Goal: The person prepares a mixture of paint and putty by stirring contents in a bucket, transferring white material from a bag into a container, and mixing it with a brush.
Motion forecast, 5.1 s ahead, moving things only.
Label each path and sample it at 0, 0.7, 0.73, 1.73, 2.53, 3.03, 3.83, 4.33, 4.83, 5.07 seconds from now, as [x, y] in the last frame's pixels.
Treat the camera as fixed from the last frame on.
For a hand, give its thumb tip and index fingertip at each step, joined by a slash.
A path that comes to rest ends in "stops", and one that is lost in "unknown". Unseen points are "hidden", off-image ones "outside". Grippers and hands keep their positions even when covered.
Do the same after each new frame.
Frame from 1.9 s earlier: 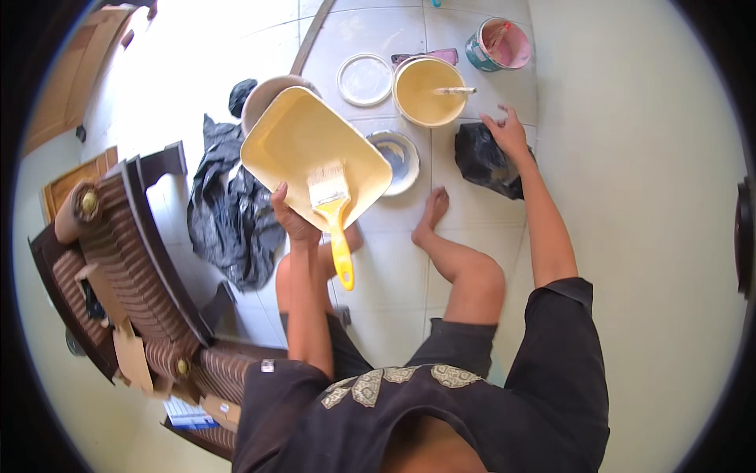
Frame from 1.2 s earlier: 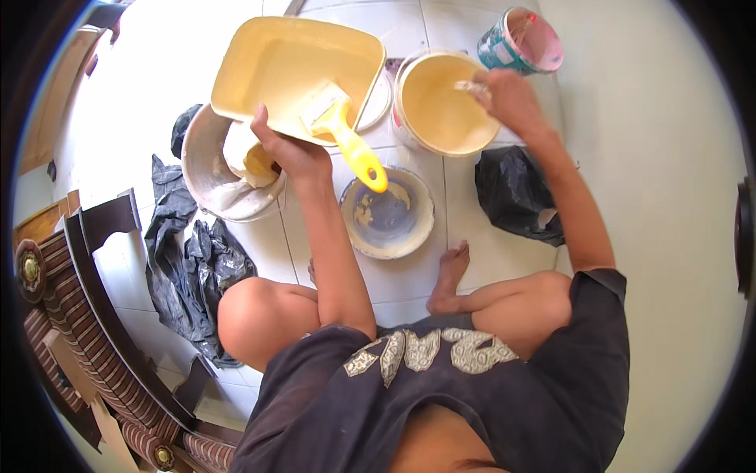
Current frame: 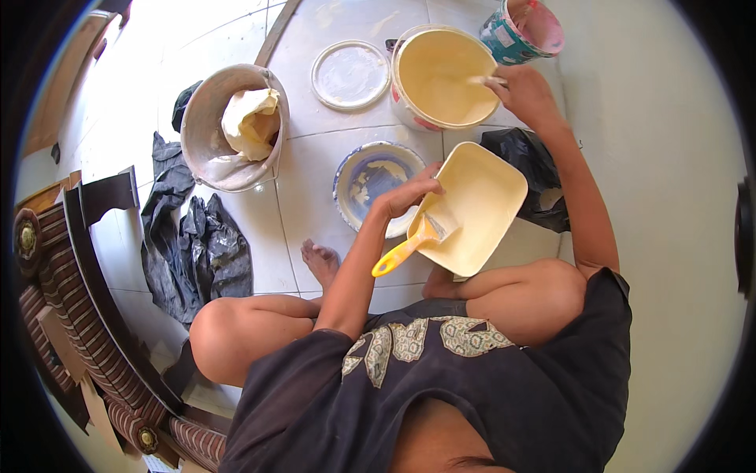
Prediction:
yellow rectangular paint tray: [470, 207] [384, 200] [386, 196] [419, 160] stops
yellow-handled paintbrush: [416, 241] [353, 245] [354, 243] [417, 227] stops
wooden stirring stick: [484, 80] [465, 103] [468, 102] [480, 102] stops
knotted plastic bag of cream paint: [249, 125] [249, 125] [249, 125] [249, 125] [249, 125] [245, 131] [187, 134] [305, 155] [417, 203] [389, 216]
paint-stained black cloth: [189, 248] [189, 248] [189, 248] [189, 248] [189, 248] [195, 258] [195, 266] [188, 241] stops
left hand: [442, 193]/[449, 165] [352, 194]/[354, 171] [356, 192]/[358, 169] [342, 182]/[372, 124] [215, 244]/[173, 225] [213, 241]/[212, 250] [206, 219]/[178, 219] [282, 83]/[322, 70] [375, 168]/[410, 176] [353, 189]/[385, 202]
right hand: [487, 81]/[491, 75] [462, 95]/[470, 89] [462, 95]/[469, 90] [485, 109]/[499, 74] [312, 106]/[304, 72] [263, 100]/[273, 121] [155, 106]/[153, 109] [357, 146]/[343, 121] [462, 182]/[454, 170] [439, 193]/[437, 187]

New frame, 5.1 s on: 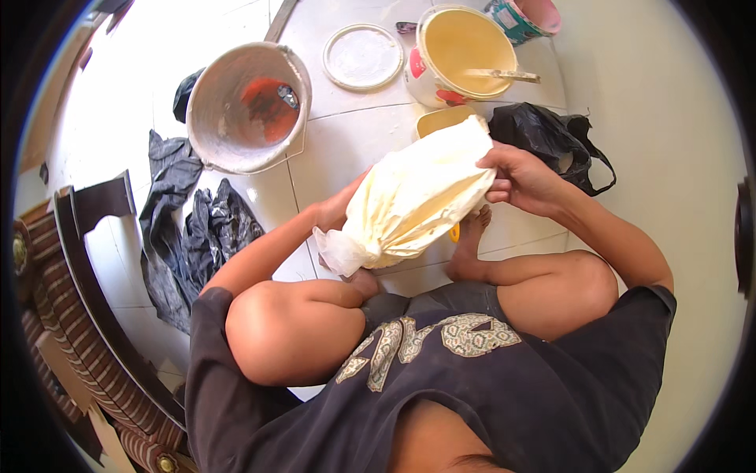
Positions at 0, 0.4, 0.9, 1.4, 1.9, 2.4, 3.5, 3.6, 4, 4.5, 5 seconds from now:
knotted plastic bag of cream paint: [419, 192] [414, 207] [417, 218] [419, 223] [422, 228] [421, 226] [431, 225] [441, 226] [474, 217] [517, 196] [516, 165]
left hand: [380, 165]/[410, 179] [372, 193]/[388, 212] [380, 240]/[385, 249] [380, 252]/[382, 260] [371, 275]/[386, 267] [369, 285]/[392, 267] [380, 298]/[421, 268] [400, 298]/[437, 265] [455, 293]/[483, 258] [503, 244]/[518, 217] [498, 195]/[509, 178]
right hand: [477, 161]/[473, 155] [470, 174]/[466, 172] [473, 177]/[463, 180] [475, 178]/[460, 179] [475, 179]/[460, 179] [475, 175]/[457, 176] [483, 175]/[469, 171] [486, 177]/[472, 175] [495, 167]/[468, 170] [509, 170]/[483, 172] [509, 175]/[495, 164]

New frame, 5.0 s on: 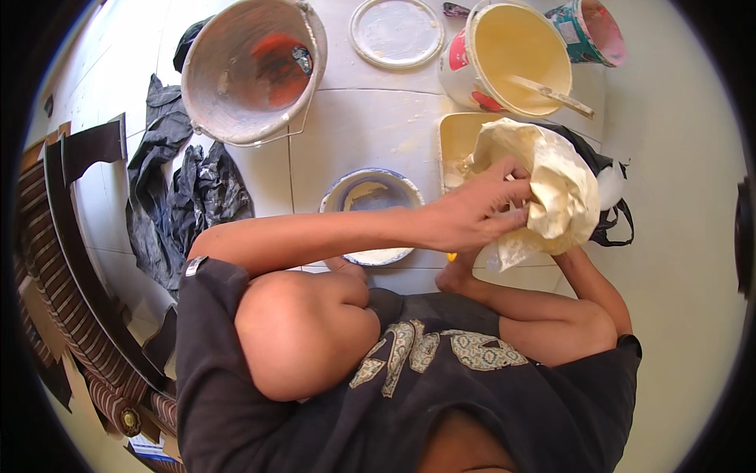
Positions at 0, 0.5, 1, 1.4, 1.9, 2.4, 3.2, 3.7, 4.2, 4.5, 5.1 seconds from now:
knotted plastic bag of cream paint: [541, 187] [547, 183] [545, 181] [538, 177] [540, 170] [543, 170] [554, 164] [530, 160] [466, 216] [442, 236] [429, 234]
left hand: [524, 221]/[538, 205] [531, 202]/[543, 184] [526, 209]/[534, 188] [509, 202]/[519, 180] [484, 222]/[484, 145] [461, 154]/[457, 140] [475, 120]/[479, 105] [428, 117]/[423, 118] [363, 216]/[410, 223] [377, 197]/[408, 217] [411, 234]/[405, 217]
right hand: [527, 191]/[514, 175] [552, 228]/[551, 190] [618, 183]/[575, 161] [595, 198]/[572, 152] [613, 177]/[580, 156] [633, 182]/[605, 156] [635, 180]/[614, 158] [625, 175]/[596, 158] [541, 262]/[519, 251] [483, 311]/[463, 296] [446, 311]/[426, 292]

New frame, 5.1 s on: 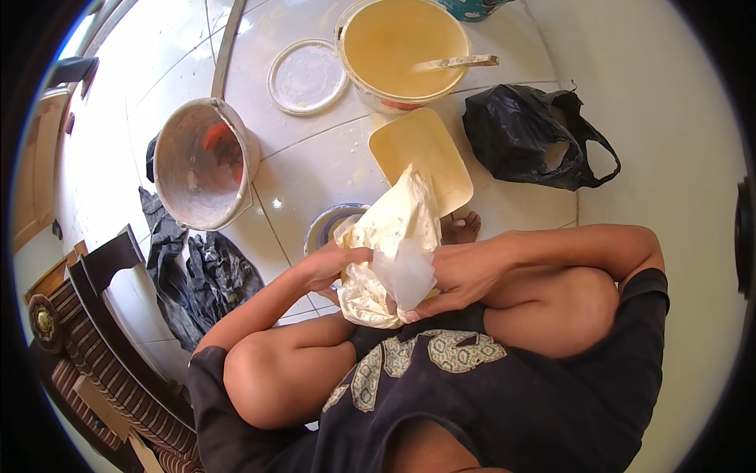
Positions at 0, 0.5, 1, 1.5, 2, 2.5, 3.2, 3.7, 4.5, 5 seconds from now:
knotted plastic bag of cream paint: [390, 251] [390, 250] [406, 239] [398, 229] [180, 168] [211, 155] stops
paint-stained black cloth: [201, 278] [201, 278] [201, 278] [201, 278] [201, 278] [201, 278] [201, 278] [201, 278] [227, 314] [226, 315]
left hand: [378, 255]/[378, 240] [371, 251]/[380, 229] [384, 228]/[393, 223] [373, 204]/[387, 208] [150, 163]/[171, 151] [185, 250]/[174, 241] [137, 174]/[142, 173] [204, 260]/[195, 260] [245, 284]/[246, 273] [250, 281]/[263, 282]
right hand: [416, 319]/[398, 305] [449, 201]/[454, 214] [450, 189]/[446, 176] [434, 198]/[422, 184] [169, 132]/[163, 126] [217, 86]/[217, 62] [226, 125]/[222, 119] [230, 239]/[225, 230] [279, 293]/[277, 289] [291, 307]/[286, 304]

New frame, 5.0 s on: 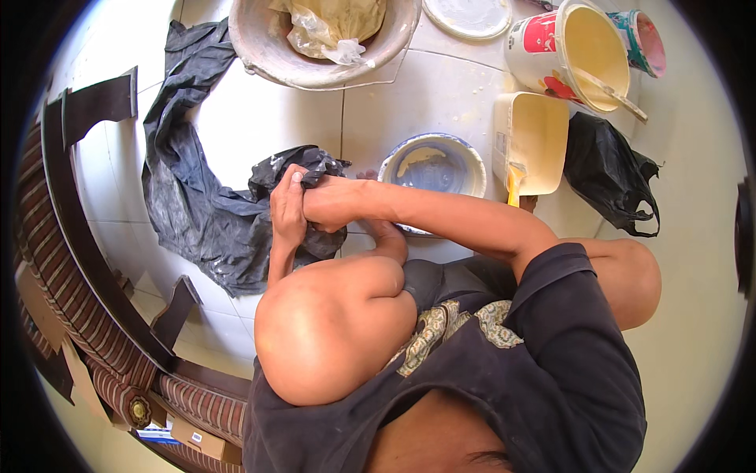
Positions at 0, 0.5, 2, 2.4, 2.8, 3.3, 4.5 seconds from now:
wooden stirring stick: [610, 93] [610, 93] [610, 93] [607, 88] [607, 50] [600, 60] [597, 75]
paint-stained black cloth: [230, 207] [225, 206] [222, 201] [298, 176] stops
paint-stained blue bowl: [432, 177] [433, 184] outside stops
left hand: [295, 174]/[307, 181] [292, 169]/[289, 172] [315, 156]/[307, 153] [389, 154]/[382, 141] [547, 0]/[526, 9] [547, 5]/[532, 10] [560, 28]/[548, 15]
right hand: [322, 221]/[316, 216] [399, 156]/[387, 138] outside [613, 92]/[622, 76] [596, 47]/[596, 42] [597, 61]/[594, 59] [609, 65]/[601, 62]

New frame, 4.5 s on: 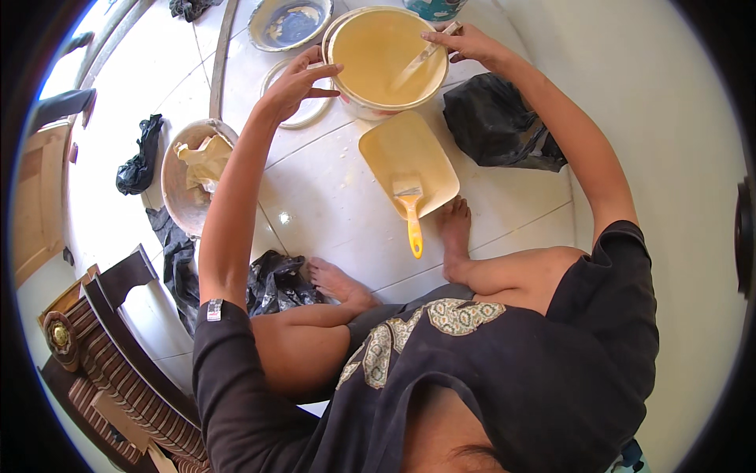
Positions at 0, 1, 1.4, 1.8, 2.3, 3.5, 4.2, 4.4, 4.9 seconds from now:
wooden stirring stick: [425, 56] [443, 87] [453, 105] [462, 117] [461, 122] stops
white paint bucket with red label: [385, 61] [382, 81] [385, 83] stops
left hand: [344, 63]/[342, 54] [323, 87]/[344, 86] [302, 86]/[345, 92] [290, 85]/[327, 110] stops
right hand: [422, 38]/[431, 37] [427, 87]/[425, 58] [435, 103]/[439, 79] [444, 113]/[452, 92] [443, 118]/[450, 98] stops

